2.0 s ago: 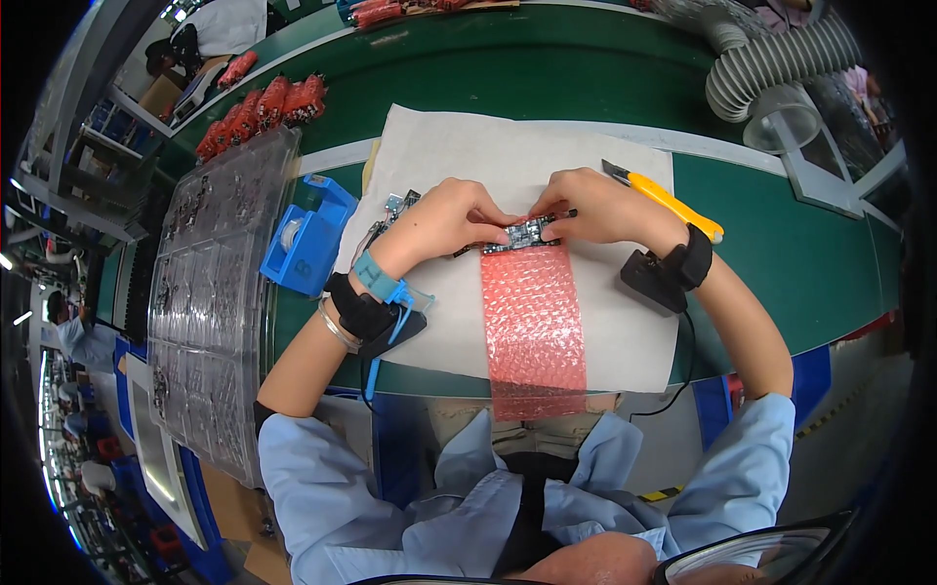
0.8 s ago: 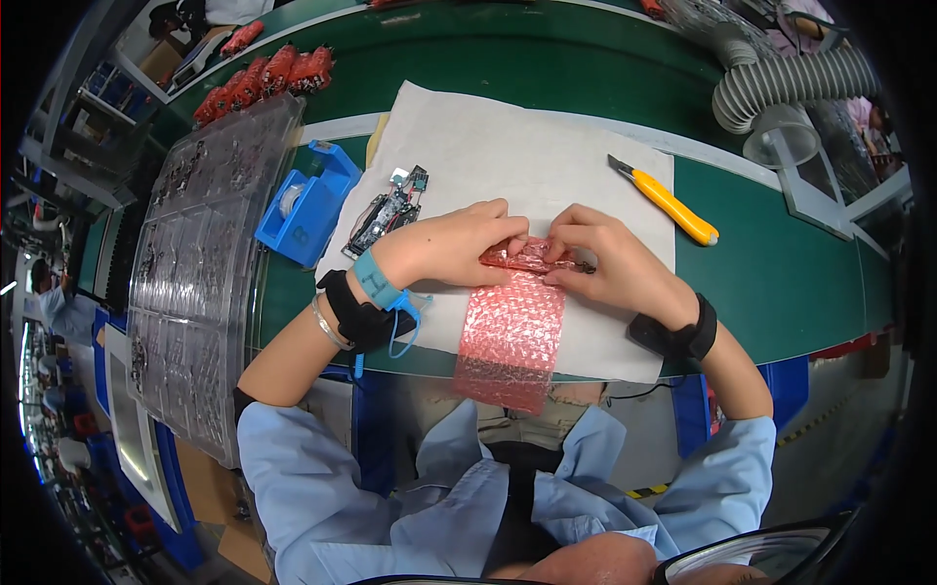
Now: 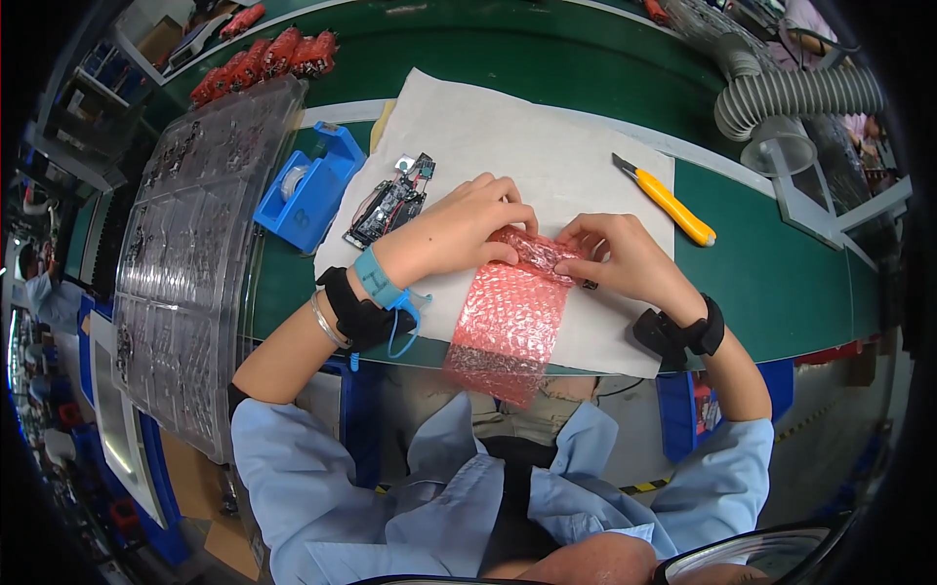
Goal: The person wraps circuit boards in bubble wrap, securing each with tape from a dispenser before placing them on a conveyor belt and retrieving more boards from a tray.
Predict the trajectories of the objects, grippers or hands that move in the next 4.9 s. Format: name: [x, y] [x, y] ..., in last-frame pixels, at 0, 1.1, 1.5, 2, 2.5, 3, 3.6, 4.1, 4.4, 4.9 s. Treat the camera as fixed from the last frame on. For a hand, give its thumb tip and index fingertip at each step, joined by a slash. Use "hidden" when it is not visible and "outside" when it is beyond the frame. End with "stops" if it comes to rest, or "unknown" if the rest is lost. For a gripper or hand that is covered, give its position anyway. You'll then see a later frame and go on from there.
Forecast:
small circuit board: [394, 206] [408, 201] [413, 200] [412, 160] [500, 184] [536, 233] [534, 253] [542, 252] stops
left hand: [514, 260]/[525, 232] [425, 211]/[406, 195] [426, 214]/[413, 188] [439, 158]/[427, 165] [485, 112]/[515, 159] [513, 183]/[529, 203] [505, 230]/[504, 199] [520, 265]/[531, 237] stops
right hand: [562, 270]/[570, 250] [572, 266]/[561, 249] [568, 271]/[557, 251] [565, 281]/[556, 251] [565, 273]/[555, 245] [564, 271]/[566, 230] [564, 275]/[556, 242] [563, 275]/[558, 229] [563, 279]/[561, 226] [562, 279]/[566, 244]

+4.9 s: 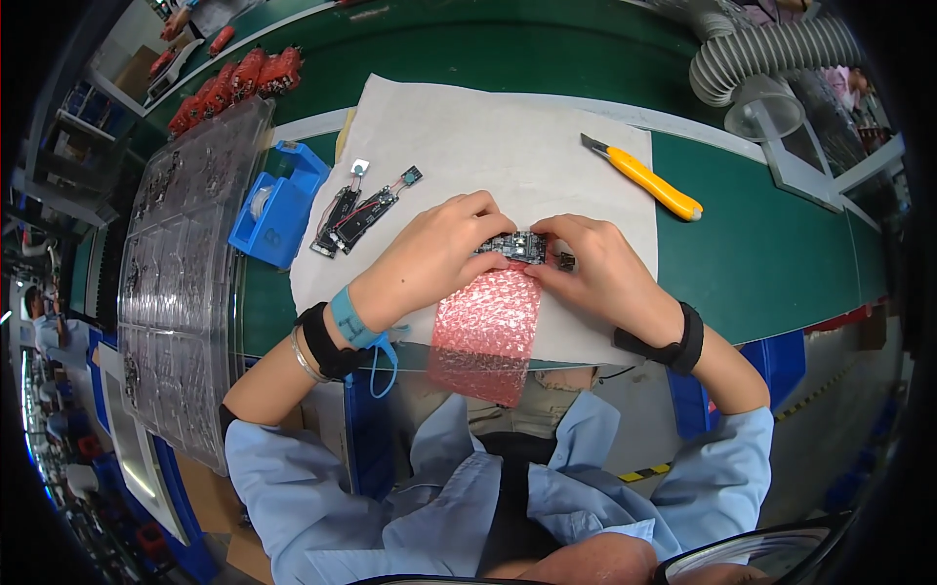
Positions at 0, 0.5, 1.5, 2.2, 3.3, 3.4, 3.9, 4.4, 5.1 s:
pink bubble wrap strip: [486, 319] [482, 324] [492, 307] [498, 267] [505, 287] [516, 287] [538, 283] [535, 290] [517, 284]
small circuit board: [515, 247] [516, 251] [515, 245] [508, 189] hidden hidden hidden hidden hidden
small circuit board: [365, 218] [365, 218] [365, 218] [365, 218] [365, 218] [365, 218] [365, 218] [352, 192] [518, 184]
left hand: [499, 260]/[509, 230] [490, 267]/[506, 234] [488, 252]/[489, 229] [481, 197]/[484, 167] [491, 233]/[496, 185] [499, 246]/[508, 199] [528, 265]/[524, 213] [530, 262]/[526, 207] [518, 265]/[520, 200]
right hand: [537, 271]/[539, 234] [540, 275]/[544, 241] [534, 256]/[531, 235] [521, 197]/[530, 176] [538, 219]/[542, 190] [536, 220]/[541, 189] [449, 188]/[429, 160] [414, 184]/[402, 172] [547, 195]/[548, 163]

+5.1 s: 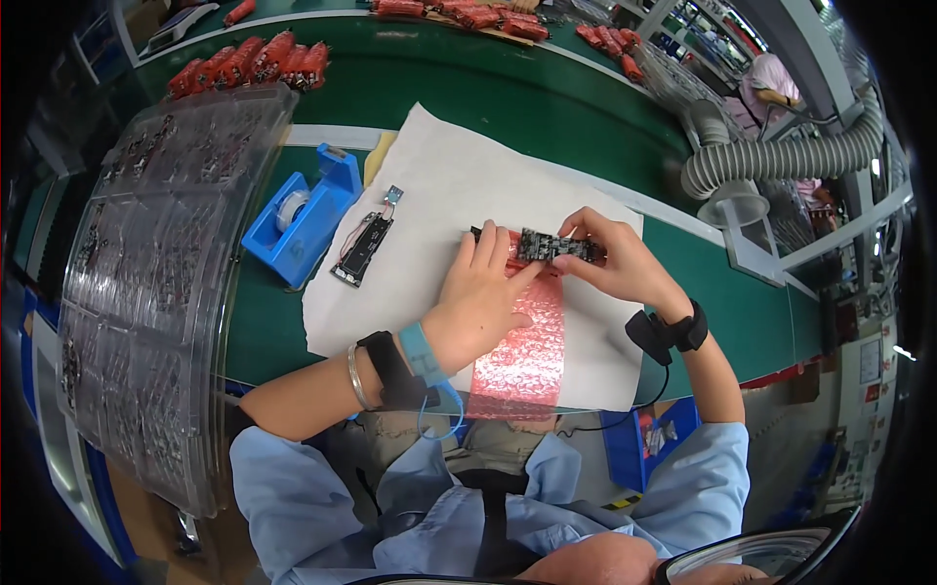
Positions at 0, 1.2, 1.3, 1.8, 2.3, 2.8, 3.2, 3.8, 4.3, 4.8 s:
pink bubble wrap strip: [523, 336] [517, 334] [516, 334] [514, 334] [515, 349] [517, 356] [514, 350] [511, 351] [512, 352] [510, 360]
small circuit board: [553, 249] [536, 248] [531, 248] [524, 265] [527, 296] hidden hidden hidden hidden hidden
small circuit board: [362, 247] [362, 247] [362, 247] [362, 247] [362, 247] [362, 247] [362, 247] [356, 231] [492, 266] [541, 300]
left hand: [524, 319]/[537, 260] [509, 251]/[510, 237] [509, 248]/[508, 235] [504, 252]/[503, 231] [500, 294]/[514, 274] [503, 324]/[518, 313] [461, 267]/[461, 250] [381, 229]/[360, 209] [506, 250]/[511, 227] [554, 305]/[558, 292]
right hand: [564, 260]/[570, 232] [534, 265]/[539, 239] [541, 263]/[541, 236] [547, 273]/[544, 251] [539, 301]/[548, 280] [548, 327]/[551, 292] [548, 326]/[550, 297] [547, 321]/[552, 298] [547, 320]/[550, 296] [541, 324]/[549, 282]

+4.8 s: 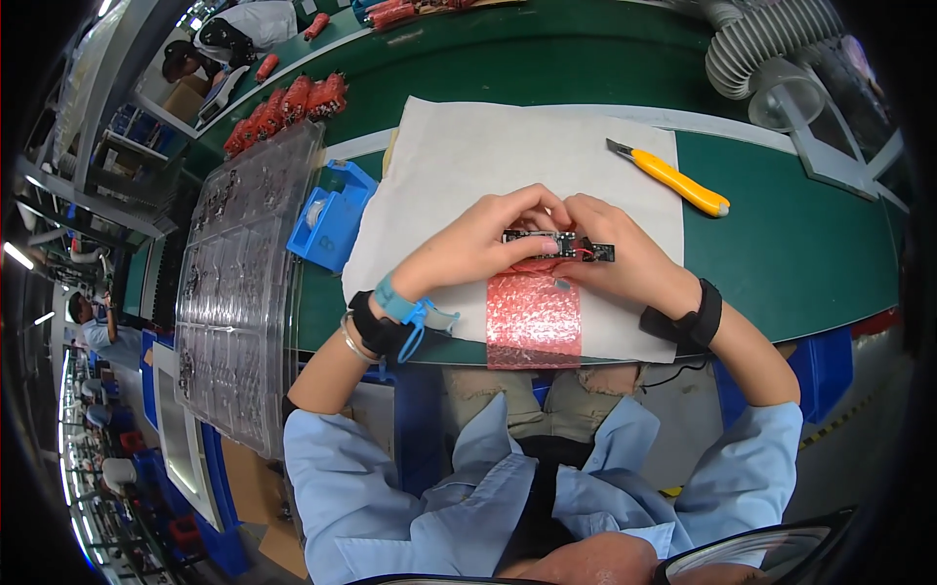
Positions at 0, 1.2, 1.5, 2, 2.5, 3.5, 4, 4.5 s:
small circuit board: [549, 244] [554, 250] [540, 250] [529, 247] [526, 253] [526, 288] [522, 298] hidden
left hand: [552, 246]/[558, 233] [535, 264]/[533, 243] [532, 263]/[535, 240] [512, 256]/[534, 235] [513, 267]/[526, 243] [521, 298]/[528, 252] [519, 307]/[531, 260] [511, 280]/[519, 236]
right hand: [565, 270]/[560, 224] [560, 278]/[567, 230] [558, 272]/[556, 235] [569, 267]/[558, 236] [563, 272]/[552, 241] [559, 294]/[550, 254] [559, 301]/[553, 259] [557, 268]/[537, 239]

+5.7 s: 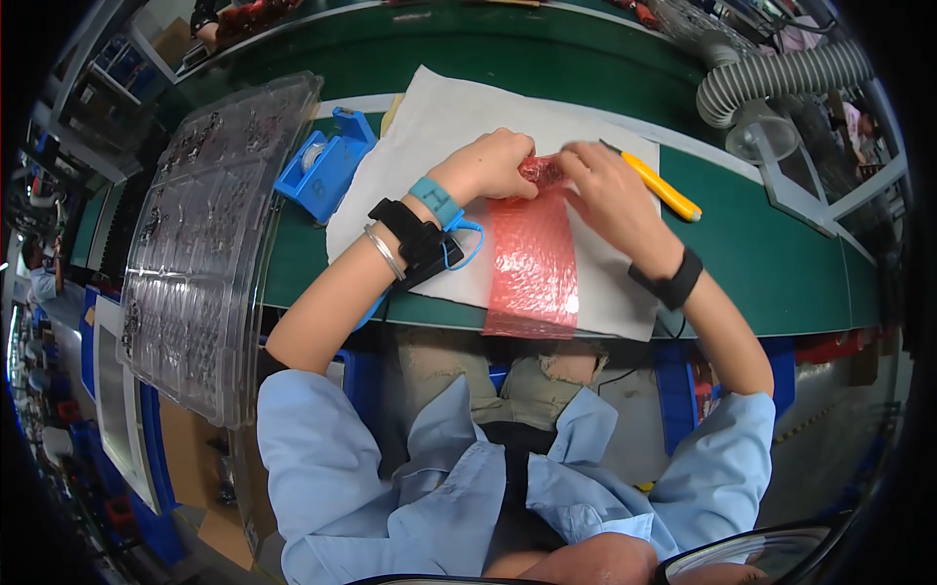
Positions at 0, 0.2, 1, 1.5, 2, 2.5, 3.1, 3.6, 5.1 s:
pink bubble wrap strip: [531, 256] [526, 244] [549, 259] [546, 262] [544, 249] [549, 257] [546, 266] [546, 273] [535, 264]
bubble-wrapped bundle of boards: [536, 173] [527, 160] [521, 169] [519, 167] stops
yellow utility knife: [656, 184] [656, 184] [656, 184] [656, 184] [656, 184] [638, 168] [555, 192] [527, 187] [655, 182]
left hand: [526, 193]/[520, 166] [518, 176]/[515, 149] [506, 192]/[511, 158] [511, 188]/[512, 157] [501, 179]/[513, 149] [510, 185]/[525, 154] [503, 226]/[522, 168] [505, 234]/[522, 166] [503, 190]/[517, 162]
right hand: [558, 200]/[559, 174] [531, 302]/[524, 251] [552, 163]/[549, 153] [541, 174]/[543, 152] [561, 303]/[541, 249] [640, 186]/[642, 165] [577, 198]/[572, 178] [545, 188]/[546, 176] [540, 273]/[518, 223]

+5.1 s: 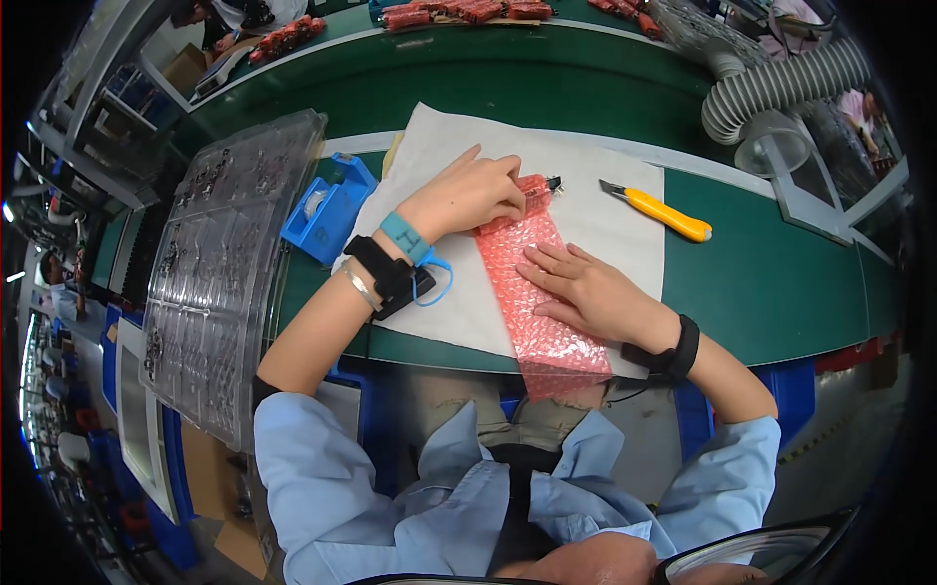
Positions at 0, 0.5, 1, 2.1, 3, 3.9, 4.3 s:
bubble-wrapped bundle of boards: [520, 196] [517, 201] [514, 151] [427, 103] [544, 209] stops
left hand: [505, 228]/[520, 198] [506, 230]/[508, 190] [519, 186]/[520, 149] [478, 115]/[458, 94] [567, 194]/[555, 181] [577, 203]/[563, 180] [577, 204]/[565, 182]
right hand: [541, 311]/[519, 262] [539, 311]/[517, 264] [540, 299]/[525, 255] [532, 197]/[535, 198] [355, 161]/[353, 159] [364, 120]/[373, 129] [376, 124]/[384, 134]

